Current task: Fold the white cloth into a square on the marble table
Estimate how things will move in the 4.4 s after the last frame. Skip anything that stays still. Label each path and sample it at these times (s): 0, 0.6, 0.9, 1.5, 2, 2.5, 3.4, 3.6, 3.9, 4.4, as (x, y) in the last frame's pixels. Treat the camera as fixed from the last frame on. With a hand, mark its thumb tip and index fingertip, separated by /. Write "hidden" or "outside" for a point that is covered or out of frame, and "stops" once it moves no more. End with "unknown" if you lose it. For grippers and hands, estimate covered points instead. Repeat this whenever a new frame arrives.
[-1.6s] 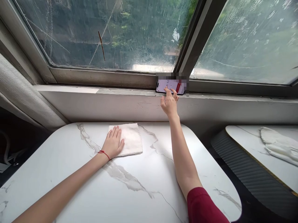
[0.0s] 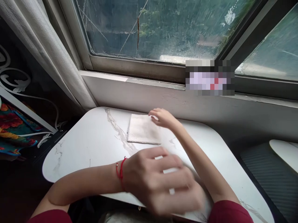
folded white cloth: (144, 129) (138, 134) (122, 146) (75, 164) (93, 131) (113, 115) (111, 155) (111, 168) (118, 151) (139, 121)
left hand: (177, 198)/(176, 192) (135, 128)/(135, 120) (117, 140)/(121, 130) (72, 160)/(76, 144) (89, 127)/(91, 120) (109, 112)/(110, 107) (108, 156)/(111, 140) (108, 169)/(111, 148) (115, 153)/(116, 136) (138, 121)/(137, 113)
right hand: (153, 117)/(149, 117) (138, 129)/(135, 121) (119, 145)/(118, 135) (71, 175)/(73, 152) (88, 136)/(90, 124) (110, 118)/(110, 111) (110, 169)/(108, 148) (111, 185)/(107, 160) (117, 165)/(114, 145) (139, 127)/(137, 117)

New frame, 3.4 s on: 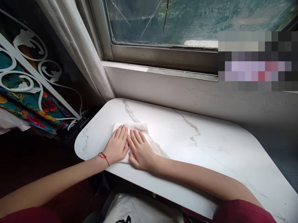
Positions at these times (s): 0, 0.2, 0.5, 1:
folded white cloth: (129, 143) (130, 154) (135, 140) (156, 113)
left hand: (127, 143)/(129, 129) (127, 155)/(130, 136) (133, 141)/(134, 126) (155, 113)/(154, 105)
right hand: (129, 155)/(127, 136) (130, 169)/(126, 147) (135, 152)/(132, 134) (156, 119)/(154, 109)

